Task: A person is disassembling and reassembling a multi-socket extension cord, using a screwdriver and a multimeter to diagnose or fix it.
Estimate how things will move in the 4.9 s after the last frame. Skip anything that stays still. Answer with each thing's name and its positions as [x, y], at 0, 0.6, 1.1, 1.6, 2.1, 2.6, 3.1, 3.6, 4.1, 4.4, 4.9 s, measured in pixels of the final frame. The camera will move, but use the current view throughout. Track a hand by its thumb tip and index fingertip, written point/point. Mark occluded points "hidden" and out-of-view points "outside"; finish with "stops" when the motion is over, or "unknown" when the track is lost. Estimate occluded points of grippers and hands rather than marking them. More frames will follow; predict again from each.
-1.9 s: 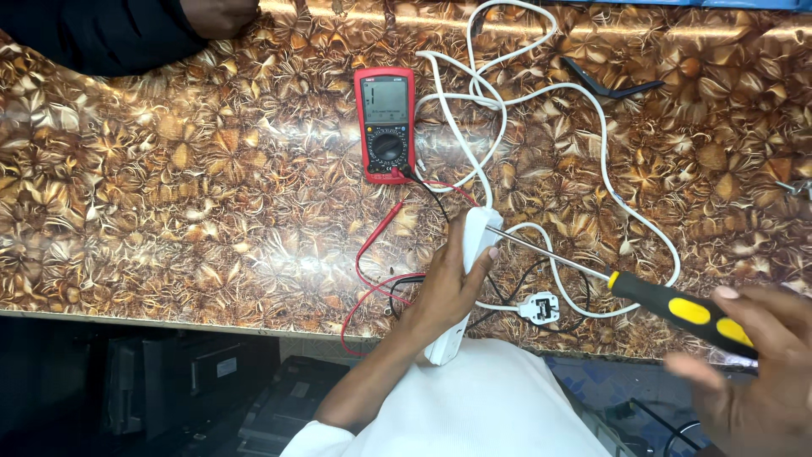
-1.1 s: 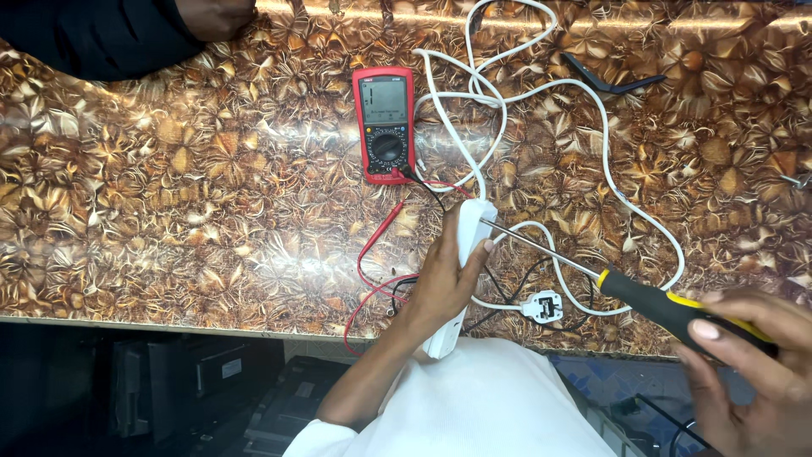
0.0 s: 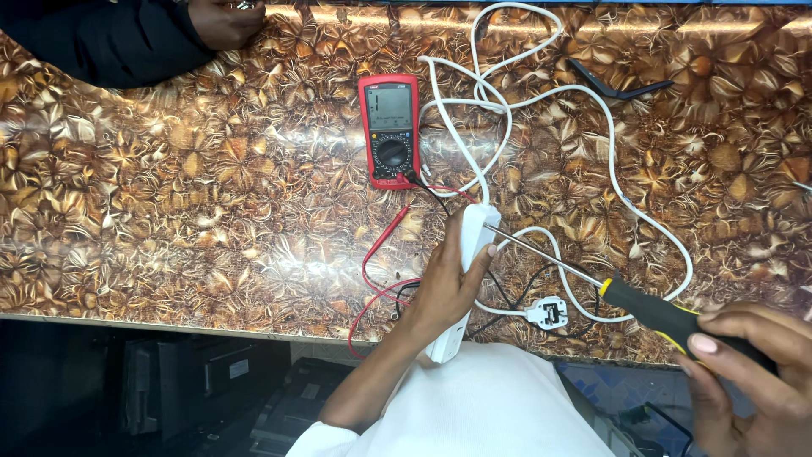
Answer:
white power strip with cord: [464, 281] [472, 281] [469, 282] [470, 285] [472, 285] [475, 280] [460, 284] [459, 271] [436, 240] [442, 243] [455, 244]
black and yellow screwdriver: [622, 294] [628, 295] [626, 295] [629, 295] [630, 293] [639, 283] [680, 303] [650, 322] [621, 340] [618, 337] [624, 330]
left hand: [489, 248]/[476, 210] [497, 249]/[484, 213] [494, 249]/[478, 212] [496, 251]/[481, 212] [495, 252]/[478, 213] [496, 246]/[479, 208] [473, 250]/[473, 245] [454, 275]/[489, 262] [418, 240]/[469, 213] [428, 239]/[475, 217] [437, 237]/[492, 218]
right hand: [691, 356]/[695, 332] [665, 367]/[709, 311] [688, 354]/[695, 321] [692, 357]/[698, 308] [708, 324]/[700, 297] [704, 323]/[751, 280] [808, 364]/[775, 332] [751, 351]/[721, 333] [716, 367]/[753, 356] [719, 382]/[755, 366] [726, 384]/[764, 365]

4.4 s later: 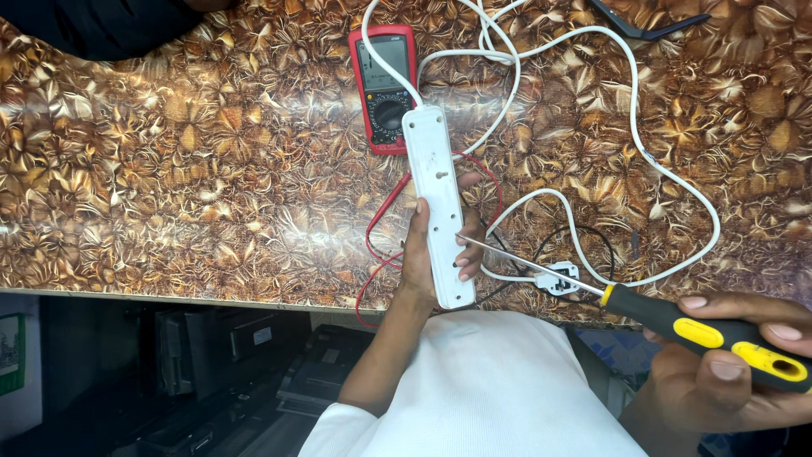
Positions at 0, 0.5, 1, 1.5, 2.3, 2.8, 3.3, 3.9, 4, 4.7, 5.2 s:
white power strip with cord: [438, 207] [452, 208] [455, 204] [462, 206] [467, 207] [461, 205] [462, 204] [471, 203] [465, 201] [473, 200] [476, 201]
black and yellow screwdriver: [624, 302] [631, 295] [629, 291] [615, 296] [600, 305] [601, 295] [609, 294] [624, 292] [619, 284] [628, 286] [633, 290]
left hand: [422, 204]/[474, 178] [432, 201]/[493, 179] [432, 194]/[496, 175] [448, 203]/[501, 178] [455, 203]/[502, 182] [458, 202]/[480, 213] [457, 201]/[483, 210] [467, 202]/[488, 226] [463, 199]/[482, 214] [470, 200]/[486, 206] [474, 202]/[495, 212]
right hand: [735, 350]/[779, 333] [744, 352]/[790, 331] [746, 343]/[784, 323] [724, 347]/[768, 338] [666, 353]/[700, 345] [644, 339]/[672, 293] [673, 352]/[701, 322] [729, 333]/[716, 289] [681, 347]/[732, 293] [671, 349]/[709, 297] [712, 345]/[717, 315]

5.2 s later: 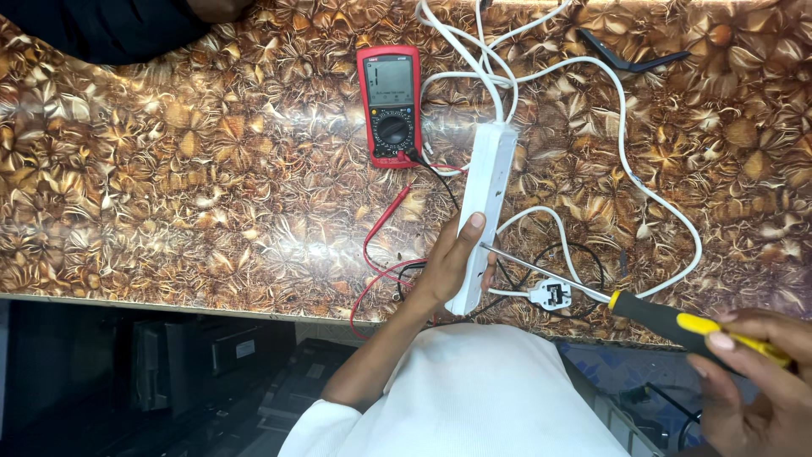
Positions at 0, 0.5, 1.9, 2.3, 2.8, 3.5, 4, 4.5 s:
black and yellow screwdriver: [629, 306] [636, 309] [642, 297] [639, 299] [634, 302] [636, 299] [635, 297] [609, 291]
left hand: [481, 217]/[498, 228] [487, 220]/[501, 228] [486, 214]/[504, 208] [484, 213]/[498, 221] [483, 214]/[502, 211] [484, 216]/[500, 223] [479, 219]/[495, 218] [488, 233]/[486, 181]
right hand: [704, 359]/[709, 330] [728, 347]/[732, 308] [722, 344]/[736, 322] [714, 346]/[737, 331] [721, 348]/[719, 315] [706, 350]/[758, 325] [721, 329]/[716, 299] [687, 295]/[663, 298]

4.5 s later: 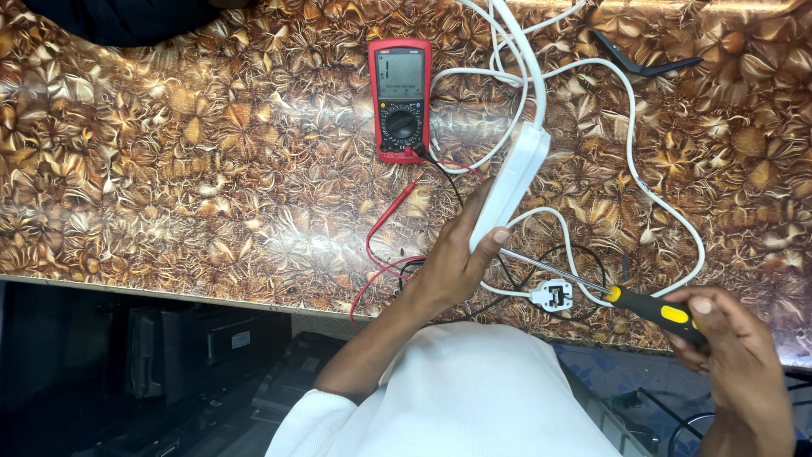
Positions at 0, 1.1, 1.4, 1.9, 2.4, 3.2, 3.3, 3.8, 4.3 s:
white power strip with cord: [497, 212] [475, 206] [483, 209] [493, 204] [498, 204] [493, 205] [489, 201] [504, 215] [504, 212]
black and yellow screwdriver: [614, 294] [658, 314] [646, 317] [647, 275] [651, 254] [648, 269] [648, 269] [663, 279] [666, 282]
left hand: [500, 231]/[499, 178] [475, 217]/[508, 180] [478, 215]/[519, 188] [486, 202]/[508, 197] [497, 202]/[507, 167] [489, 202]/[509, 194] [483, 197]/[501, 207] [499, 207]/[516, 218] [499, 204]/[516, 218]
right hand: [693, 301]/[669, 304] [753, 365]/[754, 331] [733, 370]/[746, 342] [729, 312]/[727, 284] [736, 271]/[733, 260] [727, 297]/[728, 272] [715, 320]/[763, 277] [760, 301]/[748, 282] [720, 345]/[787, 294]

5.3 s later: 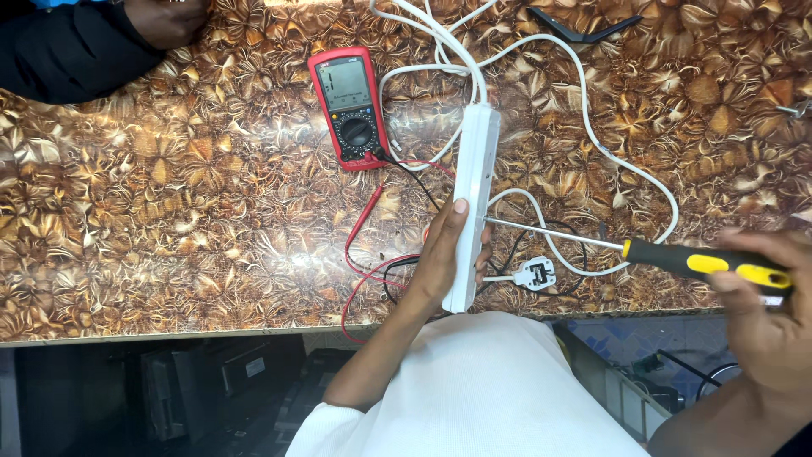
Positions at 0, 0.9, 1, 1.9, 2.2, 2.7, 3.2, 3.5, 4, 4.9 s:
white power strip with cord: [471, 208] [474, 204] [478, 203] [478, 205] [475, 200] [481, 203] [492, 209] [510, 202] [488, 205] [476, 216]
black and yellow screwdriver: [638, 251] [639, 250] [639, 253] [641, 242] [631, 238] [637, 242] [645, 247] [601, 243] [577, 272] [568, 278]
left hand: [464, 202]/[488, 201] [467, 197]/[490, 203] [471, 197]/[494, 198] [472, 199]/[493, 198] [469, 193]/[490, 201] [476, 196]/[492, 207] [491, 207]/[507, 206] [513, 216]/[502, 159] [490, 208]/[489, 166] [478, 219]/[486, 176]
right hand: [721, 271]/[729, 238] [718, 282]/[739, 240] [753, 255]/[708, 244] [711, 278]/[753, 219] [692, 276]/[730, 212] [714, 279]/[719, 241] [723, 272]/[731, 250] [679, 236]/[656, 237] [613, 308]/[618, 280] [610, 294]/[611, 309]

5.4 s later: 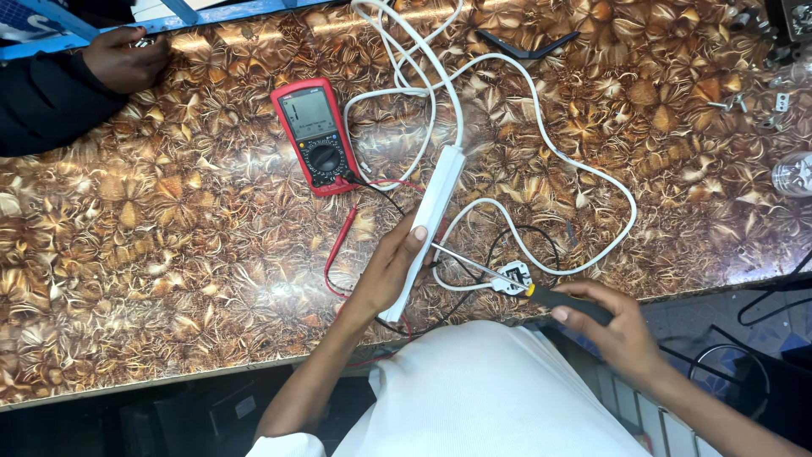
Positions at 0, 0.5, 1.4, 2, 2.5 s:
left hand: [424, 231]/[446, 216] [424, 229]/[444, 206] [426, 235]/[434, 185] [415, 246]/[420, 198] [423, 251]/[428, 203]
right hand: [559, 313]/[553, 291] [548, 321]/[559, 297] [567, 297]/[544, 307] [563, 308]/[554, 287] [579, 306]/[557, 321]

